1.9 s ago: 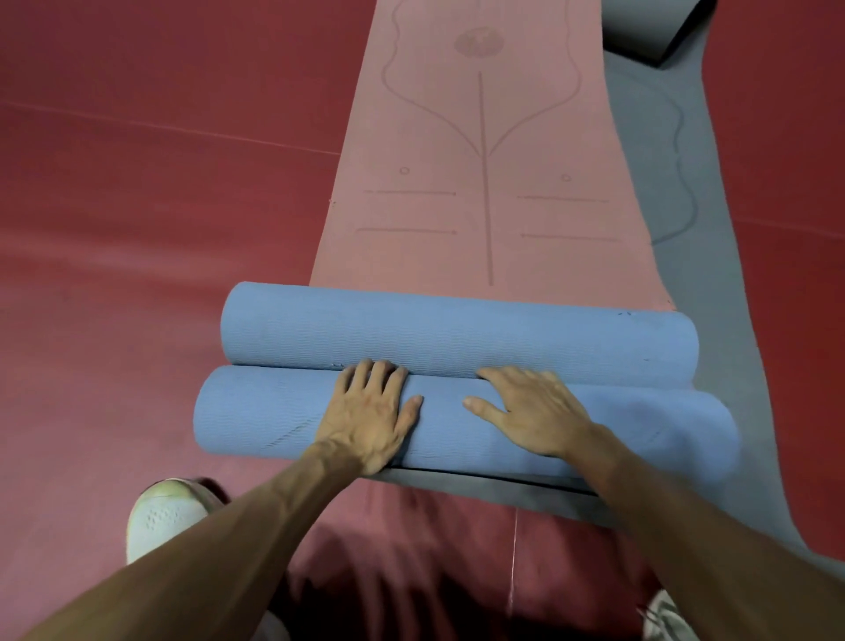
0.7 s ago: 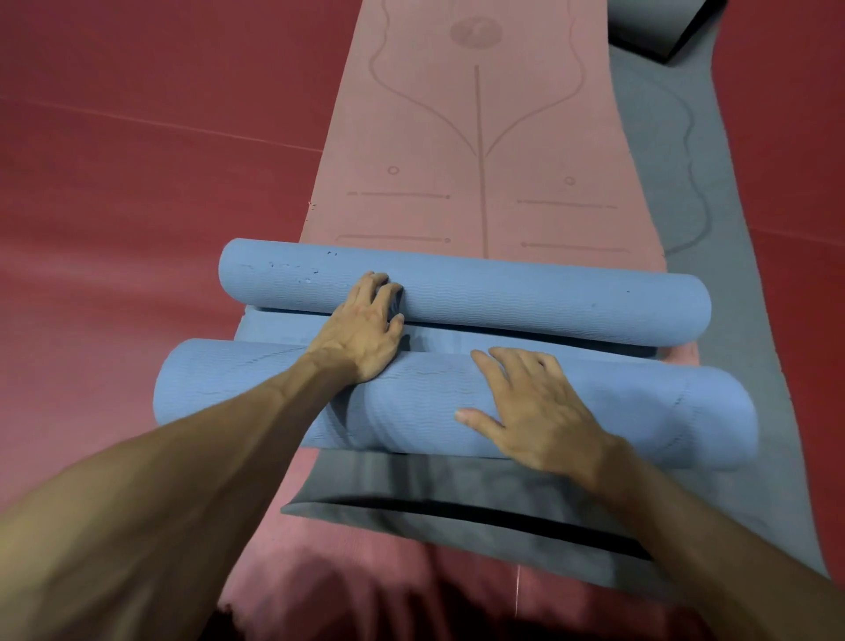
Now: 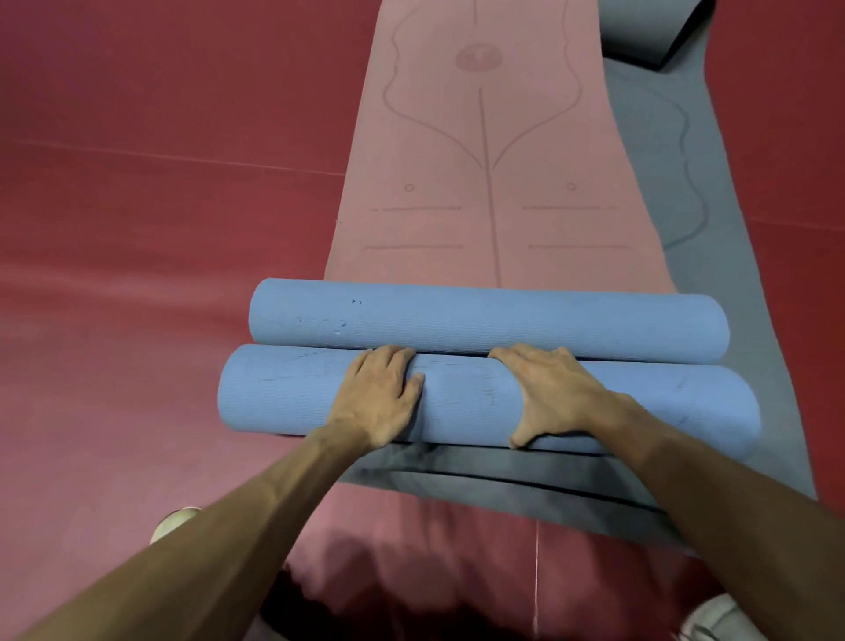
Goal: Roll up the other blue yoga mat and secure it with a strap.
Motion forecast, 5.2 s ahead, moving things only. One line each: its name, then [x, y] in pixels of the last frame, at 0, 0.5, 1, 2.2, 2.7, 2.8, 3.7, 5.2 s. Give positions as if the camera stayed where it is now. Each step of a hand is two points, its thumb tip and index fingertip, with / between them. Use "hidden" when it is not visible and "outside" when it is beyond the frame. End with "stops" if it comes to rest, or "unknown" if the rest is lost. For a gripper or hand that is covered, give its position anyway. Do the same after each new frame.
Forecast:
blue yoga mat: [486, 390] [493, 397] [493, 370] [489, 443] [492, 431] [494, 423] [494, 377] [504, 410]
left hand: [420, 371]/[412, 351] [440, 365]/[424, 342] [444, 310]/[425, 305] [432, 413]/[415, 403] [438, 387]/[417, 378] [439, 373]/[420, 365] [439, 320]/[429, 317] [456, 348]/[443, 318]
right hand: [508, 442]/[489, 355] [481, 382]/[496, 343] [494, 336]/[505, 318] [503, 502]/[495, 395] [500, 405]/[511, 372] [504, 384]/[513, 355] [516, 438]/[514, 333] [524, 373]/[543, 344]

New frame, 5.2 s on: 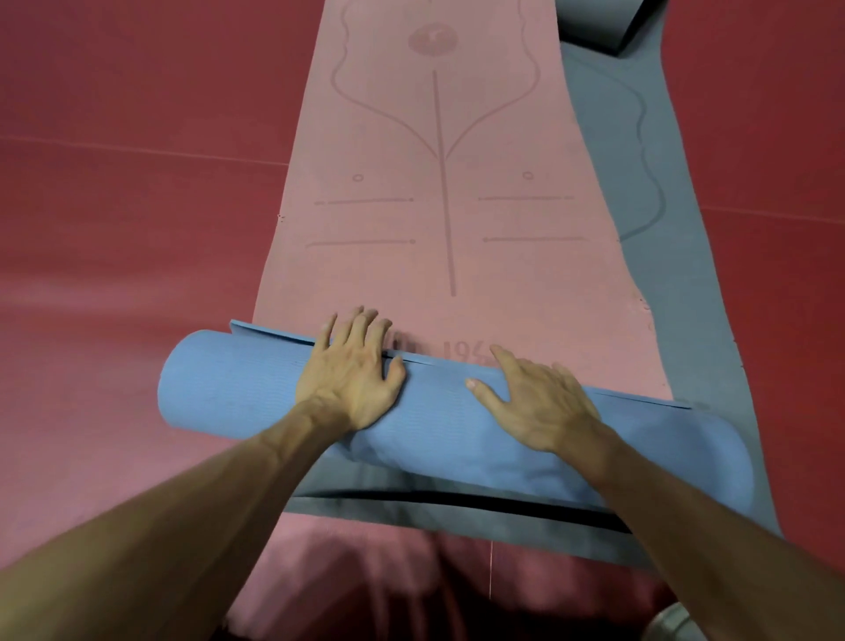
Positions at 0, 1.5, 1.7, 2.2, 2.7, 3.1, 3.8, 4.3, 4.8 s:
blue yoga mat: [452, 420] [485, 429] [638, 352] hidden hidden hidden hidden hidden hidden
left hand: [397, 356]/[386, 322] [470, 510]/[469, 361] [600, 452]/[569, 273] unknown
right hand: [471, 380]/[494, 347] [516, 497]/[509, 370] [655, 440]/[638, 260] unknown

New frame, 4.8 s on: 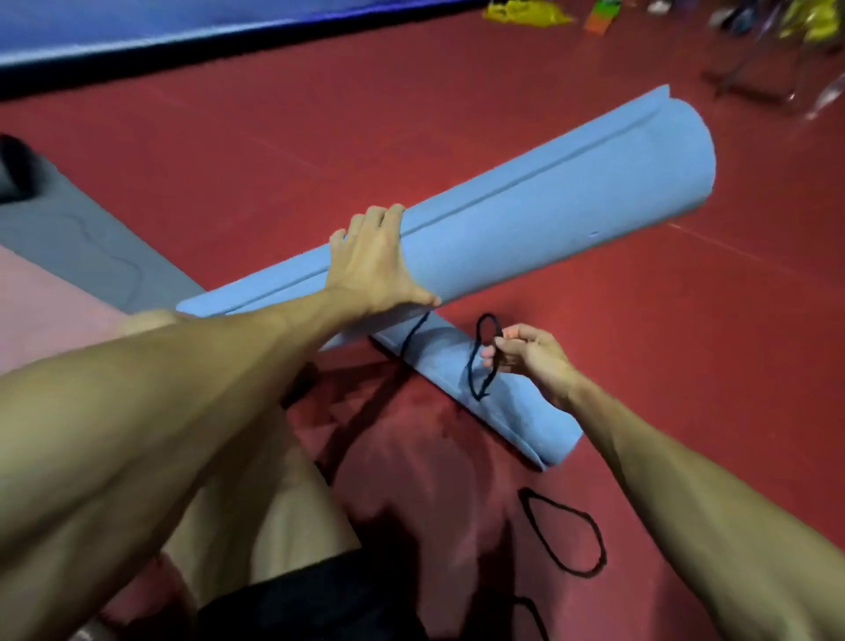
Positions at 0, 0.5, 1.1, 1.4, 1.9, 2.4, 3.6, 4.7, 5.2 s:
blue yoga mat: [442, 251] [89, 98] outside outside outside outside outside outside outside
black loop strap: [485, 357] [112, 171] outside outside outside outside outside outside outside
left hand: [441, 303]/[404, 222] [131, 175]/[25, 109] outside outside outside outside outside outside outside
right hand: [497, 347]/[500, 344] [245, 124]/[225, 130] outside outside [17, 320]/outside [0, 274]/outside outside outside outside

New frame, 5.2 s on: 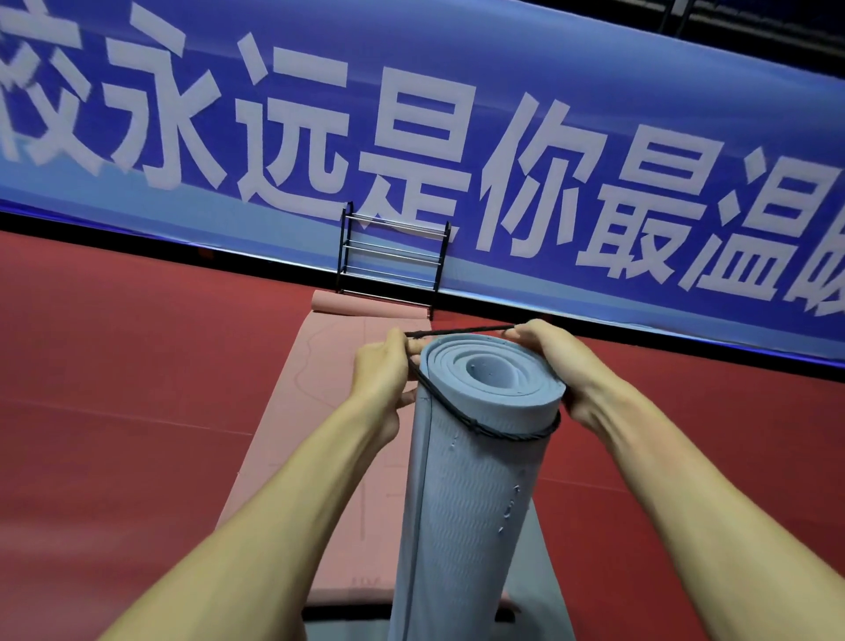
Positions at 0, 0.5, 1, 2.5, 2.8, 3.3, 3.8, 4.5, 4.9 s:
blue yoga mat: [465, 535] [461, 534] [498, 536] [522, 544] [502, 531] [513, 535] [508, 535] [484, 526] [479, 510]
black loop strap: [486, 397] [468, 407] [488, 426] [499, 479] [489, 470] [495, 499] [484, 525] [471, 534] [482, 533]
left hand: [402, 348]/[438, 365] [410, 379]/[420, 338] [430, 346]/[463, 368] [479, 456]/[475, 388] [484, 455]/[470, 417] [488, 485]/[482, 451] [481, 516]/[471, 466] [462, 511]/[468, 458] [474, 542]/[472, 473]
right hand: [511, 334]/[496, 352] [538, 325]/[491, 345] [493, 454]/[519, 381] [542, 458]/[550, 392] [489, 487]/[516, 442] [502, 478]/[513, 436] [482, 524]/[501, 469] [471, 551]/[498, 478] [490, 534]/[495, 490]

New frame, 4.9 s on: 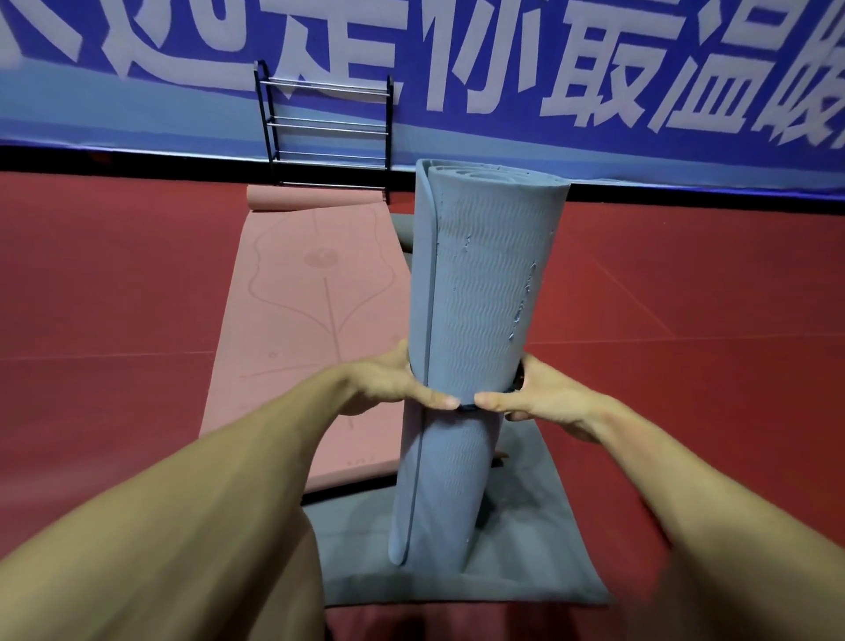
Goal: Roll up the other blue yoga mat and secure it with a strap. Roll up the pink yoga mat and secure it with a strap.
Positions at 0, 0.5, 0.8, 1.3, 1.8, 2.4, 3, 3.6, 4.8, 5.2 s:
blue yoga mat: [459, 386] [504, 349] [574, 273] [821, 441] outside outside outside [678, 559] stops
black loop strap: [466, 406] [511, 367] [606, 278] outside outside outside outside outside hidden hidden
pink yoga mat: [327, 307] [327, 307] [327, 307] [327, 307] [327, 307] [327, 307] [327, 307] [327, 307] [335, 367] [337, 378]
left hand: [458, 416]/[448, 348] [511, 350]/[491, 303] [599, 245]/[538, 226] outside/[761, 386] [795, 610]/[793, 617] outside [679, 528]/[677, 534] [429, 364]/[436, 369] [332, 479]/[326, 475] [340, 496]/[327, 496]
right hand: [474, 405]/[475, 361] [519, 378]/[518, 326] [598, 329]/[613, 253] [788, 512]/outside outside outside outside [529, 370]/[526, 345] [381, 488]/[368, 468] [378, 508]/[370, 495]

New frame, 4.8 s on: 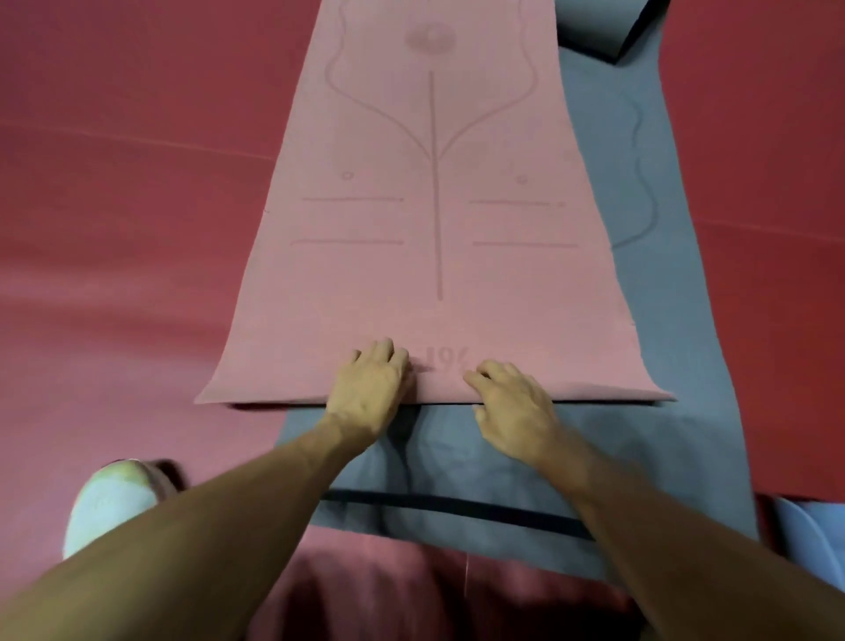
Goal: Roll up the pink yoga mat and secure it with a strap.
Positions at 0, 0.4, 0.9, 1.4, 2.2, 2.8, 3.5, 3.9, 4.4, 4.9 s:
pink yoga mat: [436, 205] [437, 221] [434, 223] [413, 251] [413, 259] [414, 266] [414, 260] stops
left hand: [408, 371]/[400, 362] [416, 394]/[398, 386] [390, 404]/[397, 398] [373, 459]/[377, 430] [366, 448]/[357, 436] [372, 435]/[374, 414] [366, 457]/[364, 429] [352, 424]/[366, 401] [361, 407]/[357, 394] [353, 398]/[354, 384]
right hand: [475, 400]/[460, 366] [463, 418]/[455, 400] [448, 405]/[444, 394] [407, 452]/[411, 432] [416, 445]/[411, 432] [443, 507]/[437, 474] [425, 422]/[410, 408] [420, 459]/[420, 430] [424, 422]/[430, 410] [422, 394]/[431, 388]

